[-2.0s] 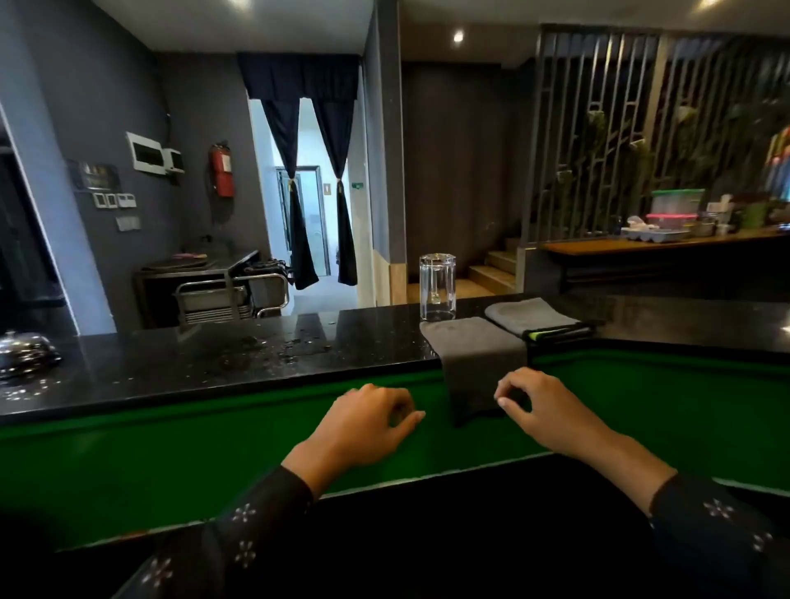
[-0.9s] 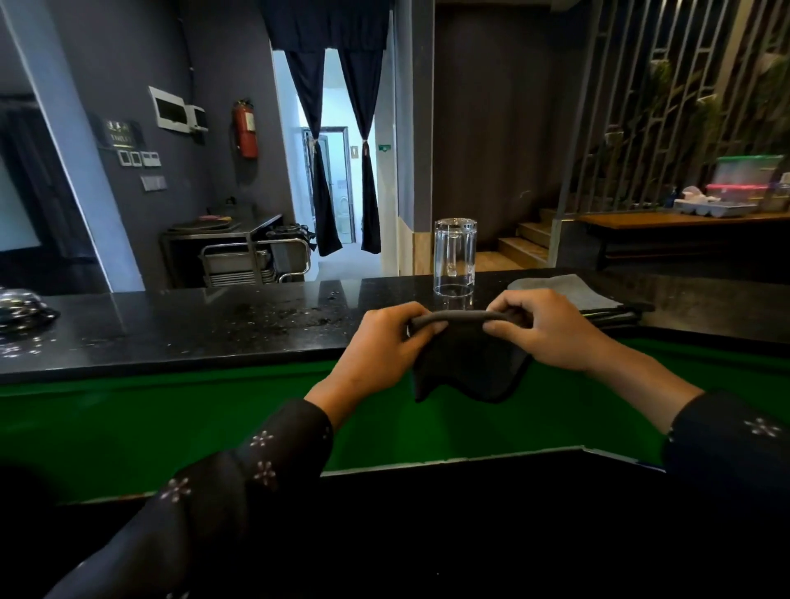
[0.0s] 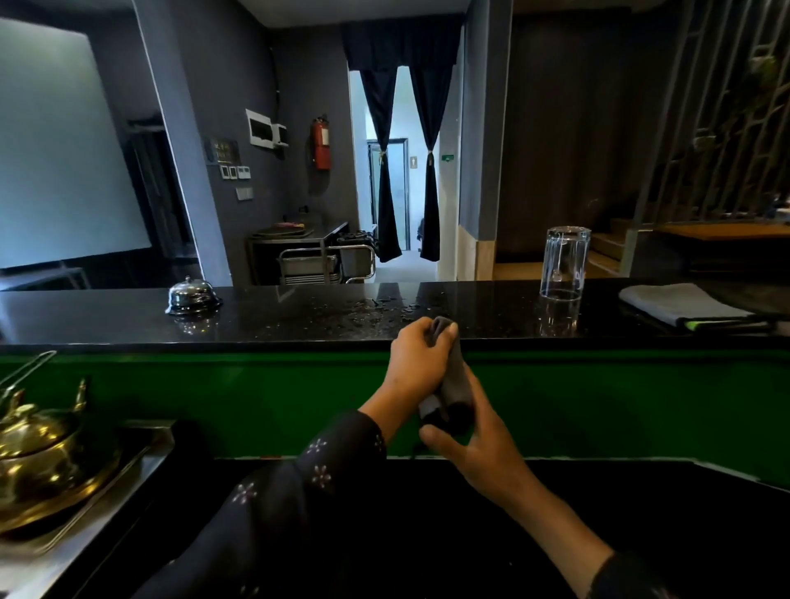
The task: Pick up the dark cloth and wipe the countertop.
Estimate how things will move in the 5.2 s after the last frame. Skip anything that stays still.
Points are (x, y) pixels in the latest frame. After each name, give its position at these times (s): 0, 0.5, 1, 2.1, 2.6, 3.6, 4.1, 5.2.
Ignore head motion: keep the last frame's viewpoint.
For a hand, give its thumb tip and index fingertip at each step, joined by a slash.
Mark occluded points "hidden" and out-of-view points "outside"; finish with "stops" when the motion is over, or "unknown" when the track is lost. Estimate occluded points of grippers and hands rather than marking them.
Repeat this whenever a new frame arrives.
dark gray cloth: (449, 383) (496, 339) (466, 315) (445, 306) (400, 307) (381, 296) (329, 303) (277, 307)
left hand: (453, 323)/(449, 338) (424, 340)/(415, 310) (362, 311)/(349, 289) (301, 313)/(287, 295) (274, 307)/(266, 291) (264, 309)/(264, 305) (230, 310)/(245, 302) (214, 301)/(231, 294)
right hand: (422, 421)/(440, 356) (528, 294)/(509, 306) (427, 326)/(434, 307) (409, 308)/(429, 297) (380, 315)/(382, 300) (360, 296)/(365, 288) (329, 309)/(312, 300) (247, 313)/(252, 301)

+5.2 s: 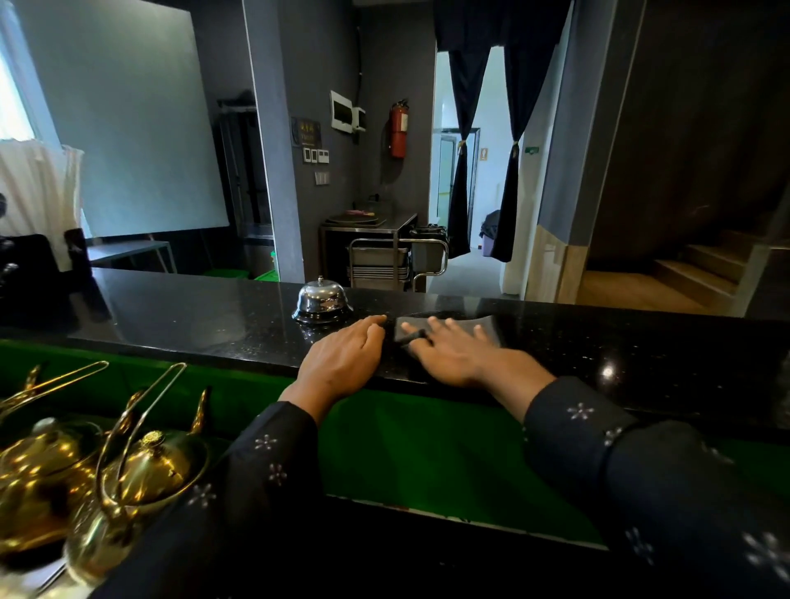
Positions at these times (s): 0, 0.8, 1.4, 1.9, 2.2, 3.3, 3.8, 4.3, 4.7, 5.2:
dark gray cloth: (447, 333) (458, 385) (469, 336) (435, 347) (437, 352) (402, 322) (516, 321) (425, 309) (604, 328) (469, 314)
left hand: (376, 320)/(387, 309) (397, 440)/(423, 364) (429, 320)/(445, 316) (401, 314)/(392, 308) (434, 327)/(421, 312) (445, 323)/(432, 306) (564, 332)/(550, 314) (463, 311)/(442, 299) (660, 342)/(639, 321) (519, 315)/(486, 302)
right hand: (410, 338)/(405, 319) (464, 450)/(439, 378) (500, 352)/(484, 333) (460, 322)/(467, 329) (451, 333)/(461, 329) (571, 335)/(565, 323) (619, 339)/(601, 324) (683, 335)/(667, 328) (716, 311)/(689, 316) (788, 366)/(759, 347)

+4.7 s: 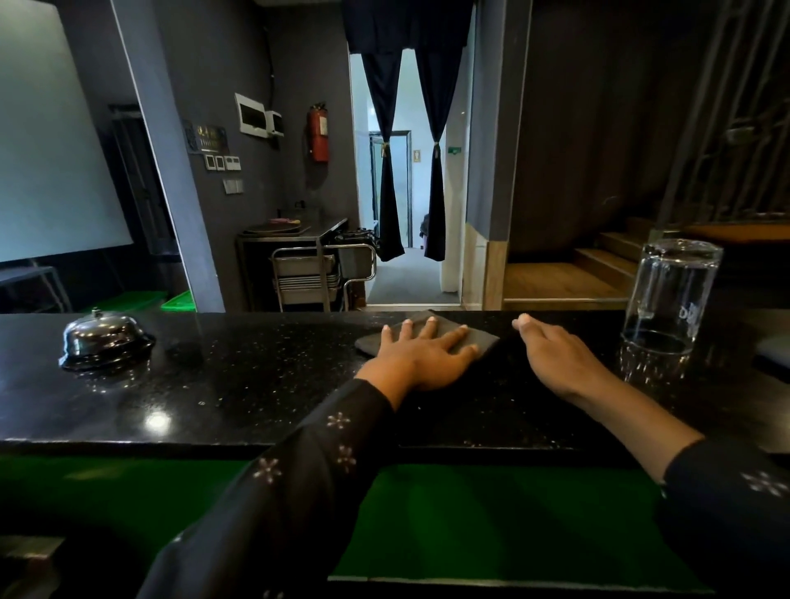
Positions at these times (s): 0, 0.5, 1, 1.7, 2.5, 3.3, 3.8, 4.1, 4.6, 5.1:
dark gray cloth: (427, 338) (291, 334) (495, 360) (544, 333) (519, 344) (504, 358) (500, 359) (394, 379) (366, 337) (254, 383)
left hand: (474, 350)/(467, 326) (344, 331)/(322, 317) (537, 377)/(530, 346) (618, 350)/(590, 326) (578, 354)/(553, 329) (375, 364)/(348, 342) (370, 365)/(346, 342) (335, 365)/(327, 319) (139, 369)/(156, 356) (53, 382)/(65, 386)
right hand: (518, 313)/(508, 318) (589, 365)/(574, 344) (603, 364)/(577, 341) (618, 336)/(604, 308) (622, 312)/(596, 312) (453, 365)/(475, 331) (454, 364)/(470, 334) (339, 399)/(352, 356) (310, 343)/(347, 319) (229, 394)/(226, 365)

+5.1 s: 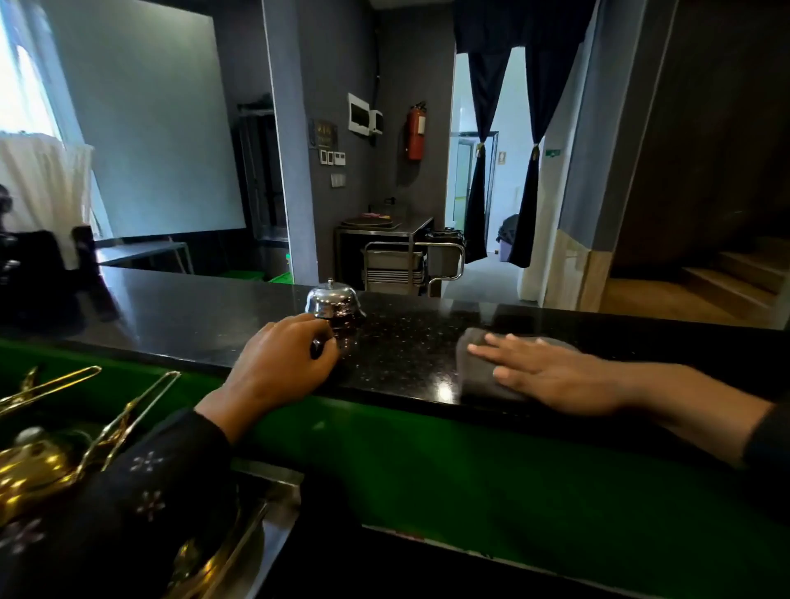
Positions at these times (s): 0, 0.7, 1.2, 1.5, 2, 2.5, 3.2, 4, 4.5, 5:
dark gray cloth: (509, 363) (413, 365) (393, 345) (541, 353) (451, 358) (715, 371) (481, 317) (557, 357) (427, 367) (522, 426)
left hand: (337, 338)/(336, 343) (324, 342)/(337, 326) (330, 343)/(340, 321) (330, 348)/(342, 325) (390, 363)/(393, 337) (398, 363)/(402, 335) (358, 344)/(370, 318) (366, 348)/(369, 326) (363, 351)/(362, 328) (505, 490)/(498, 352)
right hand: (493, 369)/(469, 342) (381, 372)/(382, 340) (343, 345)/(366, 323) (509, 353)/(511, 329) (404, 363)/(410, 336) (655, 363)/(661, 343) (454, 315)/(468, 300) (532, 360)/(522, 334) (374, 398)/(392, 343) (567, 416)/(521, 412)

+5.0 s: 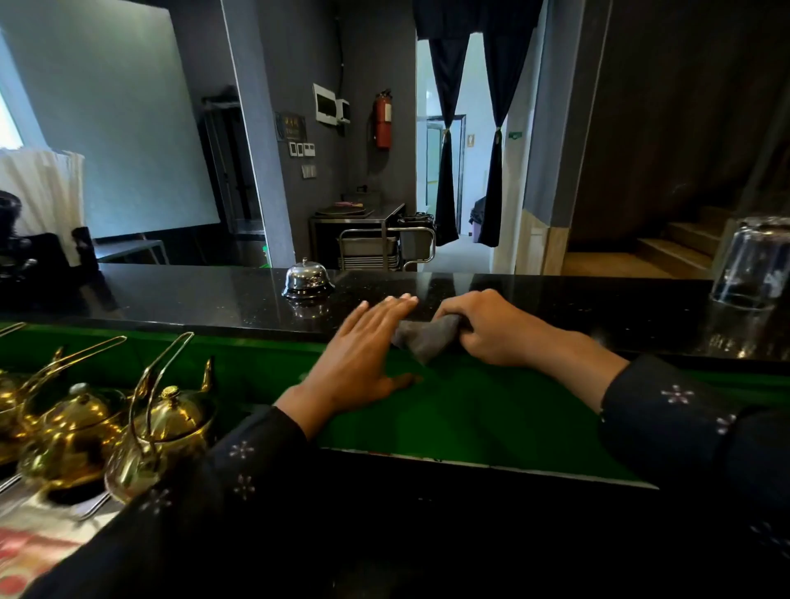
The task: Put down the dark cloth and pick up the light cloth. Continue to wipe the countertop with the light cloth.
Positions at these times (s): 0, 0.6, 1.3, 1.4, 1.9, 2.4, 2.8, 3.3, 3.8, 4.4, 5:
dark gray cloth: (428, 337) (630, 376) outside outside outside outside stops
light gray cloth with green underside: hidden outside outside outside outside outside outside outside (707, 333) (669, 311) (621, 300)
left hand: (421, 379)/(415, 294) (607, 325)/(620, 325) outside outside/(786, 316) outside/(772, 316) outside outside outside (669, 325)/(657, 297) (559, 314)/(525, 296) (507, 304)/(489, 292)
right hand: (459, 331)/(431, 332) (684, 391)/(656, 382) outside outside outside outside outside outside (717, 329)/(718, 286) (621, 300)/(612, 292) (580, 294)/(583, 280)

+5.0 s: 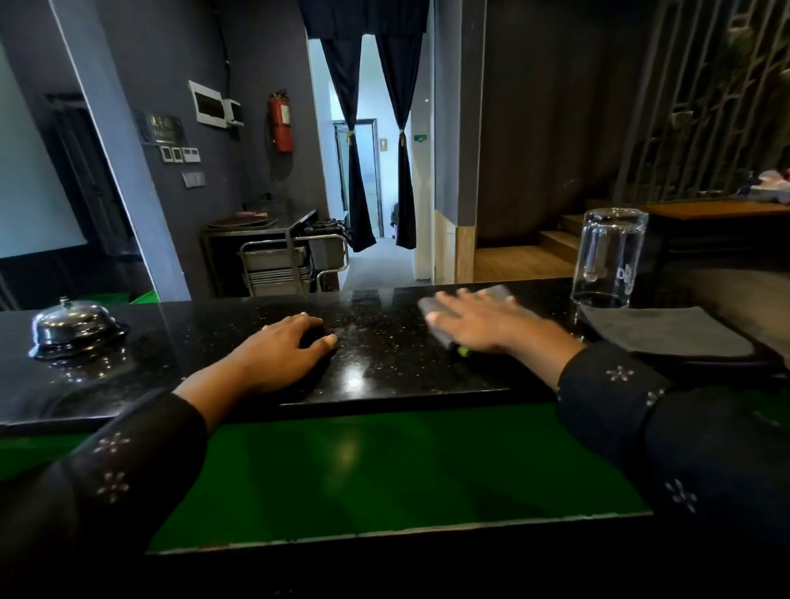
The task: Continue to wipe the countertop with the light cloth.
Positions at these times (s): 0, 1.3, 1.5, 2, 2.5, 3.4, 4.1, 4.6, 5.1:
light gray cloth with green underside: (469, 316) (289, 375) (405, 323) (211, 350) (129, 334) (38, 360) (101, 379) (315, 366) (372, 350)
left hand: (335, 337)/(323, 319) (242, 347)/(238, 331) (241, 347)/(237, 328) (207, 348)/(207, 321) (112, 355)/(125, 344) (21, 374)/(44, 356) (22, 376)/(50, 358) (36, 382)/(60, 365) (446, 357)/(443, 331)
right hand: (428, 312)/(439, 291) (301, 382)/(298, 339) (413, 319)/(422, 300) (262, 358)/(267, 326) (133, 352)/(167, 322) (36, 383)/(82, 344) (110, 387)/(162, 342) (333, 352)/(351, 322) (467, 308)/(452, 308)

